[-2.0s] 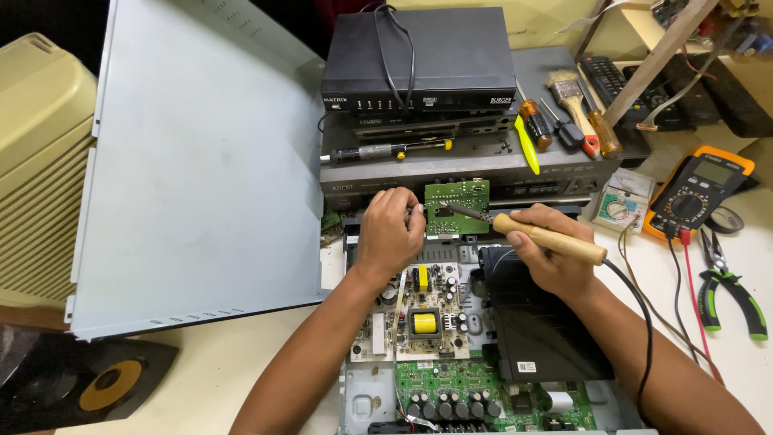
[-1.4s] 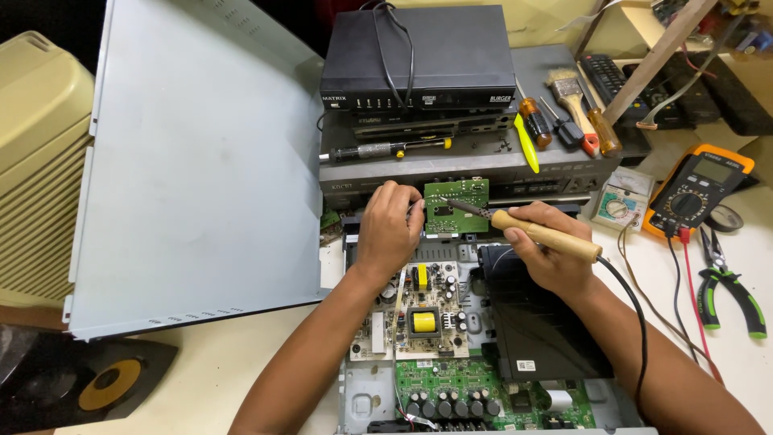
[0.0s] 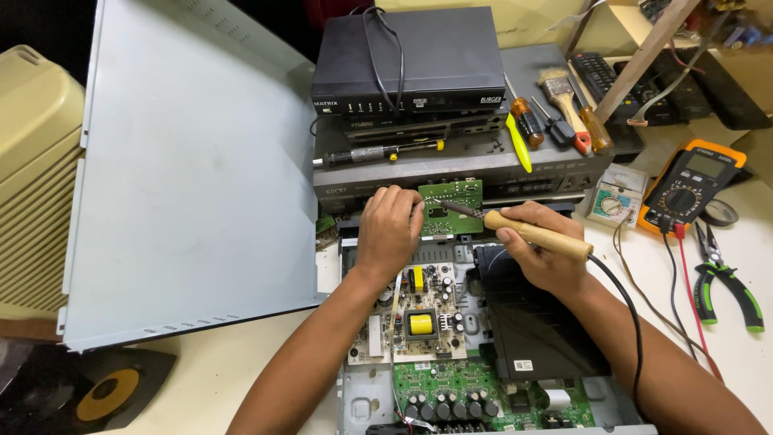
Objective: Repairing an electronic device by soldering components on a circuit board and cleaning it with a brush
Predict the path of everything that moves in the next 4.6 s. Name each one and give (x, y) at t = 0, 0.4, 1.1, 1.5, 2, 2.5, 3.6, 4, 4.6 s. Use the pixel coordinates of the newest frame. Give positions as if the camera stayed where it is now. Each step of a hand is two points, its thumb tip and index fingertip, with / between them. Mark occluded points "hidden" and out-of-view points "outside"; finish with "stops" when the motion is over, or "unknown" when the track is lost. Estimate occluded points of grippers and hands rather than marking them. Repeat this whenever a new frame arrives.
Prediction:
wooden-handled soldering iron: (512, 227) (526, 231) (507, 249) (515, 232) stops
thin solder wire: (419, 203) (414, 200) (479, 253) (414, 205) (413, 198) (414, 200) stops
left hand: (420, 204)/(418, 205) (415, 201)/(413, 202) (480, 261)/(478, 261) (411, 209)/(413, 209) (412, 197)/(411, 196) (415, 199)/(414, 198) stops
right hand: (495, 224)/(498, 211) (514, 243)/(518, 215) (492, 263)/(487, 271) (500, 252)/(502, 235) (507, 226)/(511, 211) (497, 225)/(501, 212) stops

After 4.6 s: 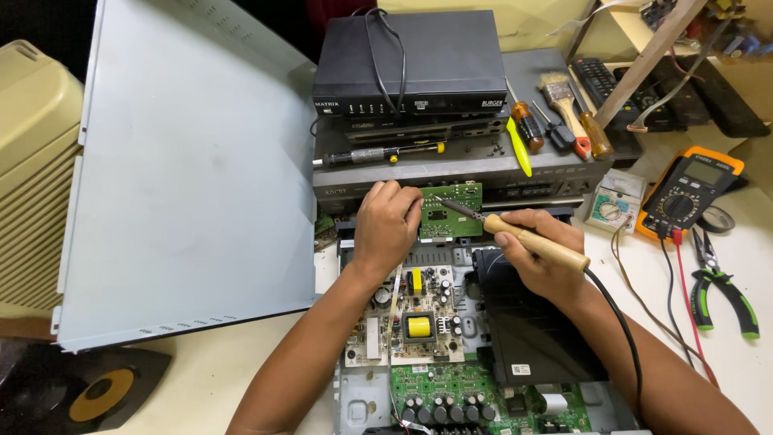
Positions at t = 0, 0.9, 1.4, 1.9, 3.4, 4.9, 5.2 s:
wooden-handled soldering iron: (511, 231) (494, 241) (501, 239) (534, 220) (506, 235) (500, 231) (490, 236)
thin solder wire: (420, 201) (467, 252) (476, 250) (452, 230) (414, 204) (462, 239) (468, 250)
left hand: (419, 198)/(418, 200) (470, 262)/(473, 255) (474, 263)/(475, 256) (454, 239)/(453, 234) (415, 202)/(415, 202) (462, 248)/(462, 244) (474, 258)/(475, 253)
right hand: (496, 229)/(502, 214) (482, 259)/(470, 259) (490, 256)/(480, 260) (515, 243)/(513, 239) (494, 232)/(495, 219) (486, 251)/(476, 246) (481, 256)/(472, 255)

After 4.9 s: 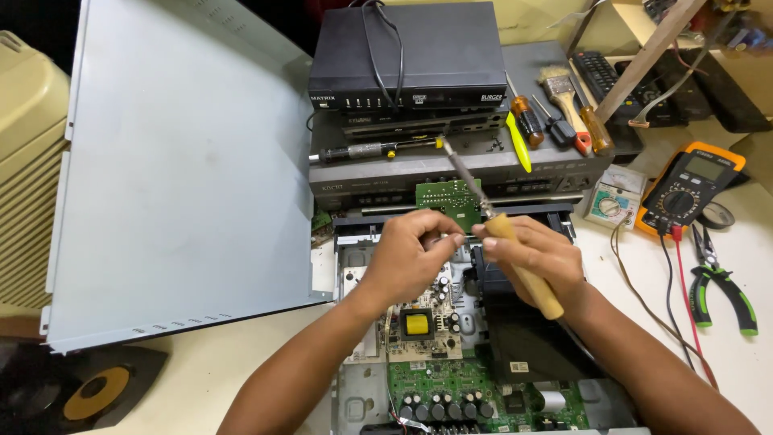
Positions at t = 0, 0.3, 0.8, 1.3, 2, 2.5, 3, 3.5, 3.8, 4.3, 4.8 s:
wooden-handled soldering iron: (500, 227) (491, 233) (510, 215) (518, 238) (510, 232) (511, 233) (510, 233) (510, 232) (510, 232) (513, 234) (491, 232)
thin solder wire: (461, 236) (468, 246) (434, 216) (412, 207) (413, 205) (414, 205) (416, 204) (420, 201) (421, 200) (416, 202) (461, 244)
left hand: (461, 244)/(461, 240) (474, 255)/(475, 250) (433, 226)/(435, 221) (414, 207)/(412, 207) (415, 204)/(414, 204) (415, 203)/(415, 204) (418, 202)/(418, 203) (422, 201)/(422, 200) (422, 201)/(422, 200) (418, 200)/(419, 202) (462, 257)/(466, 252)
right hand: (486, 248)/(476, 243) (481, 253)/(472, 252) (499, 236)/(492, 234) (511, 235)/(506, 221) (496, 227)/(496, 217) (496, 229)/(496, 216) (496, 229)/(498, 216) (494, 229)/(495, 218) (494, 230)/(495, 217) (499, 232)/(500, 218) (473, 254)/(470, 249)

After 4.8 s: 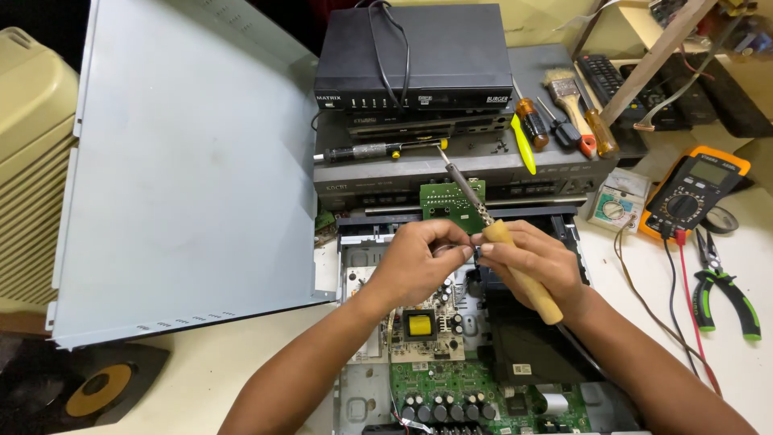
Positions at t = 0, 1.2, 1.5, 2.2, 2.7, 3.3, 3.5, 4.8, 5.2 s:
wooden-handled soldering iron: (496, 233) (512, 243) (509, 243) (505, 242) (506, 243) (505, 243) (505, 243) (519, 228) (510, 245)
thin solder wire: (466, 245) (413, 203) (415, 203) (415, 203) (417, 203) (422, 202) (423, 201) (412, 198) (412, 210)
left hand: (466, 258)/(471, 253) (414, 201)/(414, 202) (418, 204)/(416, 203) (417, 205)/(416, 205) (419, 203)/(419, 202) (423, 202)/(423, 202) (423, 202)/(423, 202) (408, 202)/(408, 203) (413, 207)/(414, 209)
right hand: (478, 255)/(475, 250) (501, 246)/(499, 228) (495, 244)/(495, 224) (490, 243)/(491, 225) (491, 244)/(492, 226) (490, 243)/(491, 225) (490, 243)/(491, 227) (507, 248)/(512, 221) (497, 247)/(497, 229)

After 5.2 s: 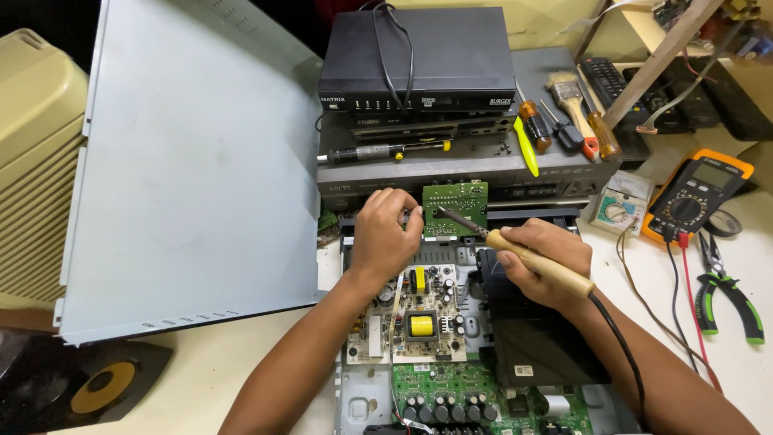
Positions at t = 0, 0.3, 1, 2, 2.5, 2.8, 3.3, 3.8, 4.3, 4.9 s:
wooden-handled soldering iron: (513, 248) (510, 248) (508, 248) (509, 249) (522, 225) (504, 239) (525, 228) (515, 248) stops
thin solder wire: (415, 211) (417, 211) (417, 212) (423, 211) (446, 230) (475, 256) (424, 211) stops
left hand: (417, 209)/(417, 211) (418, 210)/(416, 212) (420, 211)/(417, 213) (423, 209)/(424, 209) (448, 229)/(454, 230) (476, 266)/(482, 260) (427, 214)/(426, 212) (419, 210)/(417, 211) stops
right hand: (501, 250)/(500, 232) (494, 248)/(495, 231) (492, 247)/(494, 231) (491, 247)/(494, 229) (503, 260)/(503, 237) (488, 260)/(481, 256) (506, 243)/(509, 229) (503, 249)/(501, 232) (499, 246)/(499, 229) (497, 247)/(499, 230)

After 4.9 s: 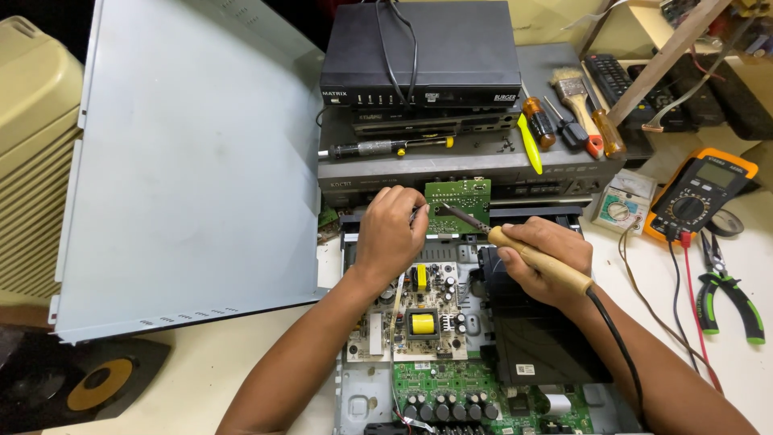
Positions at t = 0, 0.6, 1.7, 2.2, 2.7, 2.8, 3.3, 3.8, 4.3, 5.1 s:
thin solder wire: (422, 208) (427, 207) (476, 251) (487, 248) (420, 207) (418, 207) (421, 210) (422, 210) (425, 209) (434, 207)
left hand: (423, 208)/(423, 209) (428, 207)/(428, 207) (477, 263)/(478, 261) (481, 259)/(480, 255) (421, 205)/(421, 207) (421, 206)/(419, 208) (421, 209)/(421, 211) (422, 209)/(422, 212) (425, 210)/(425, 211) (430, 208)/(429, 208)
right hand: (501, 246)/(503, 228) (500, 244)/(502, 228) (488, 265)/(487, 260) (502, 251)/(494, 252) (512, 257)/(511, 233) (517, 254)/(515, 235) (501, 250)/(501, 235) stops

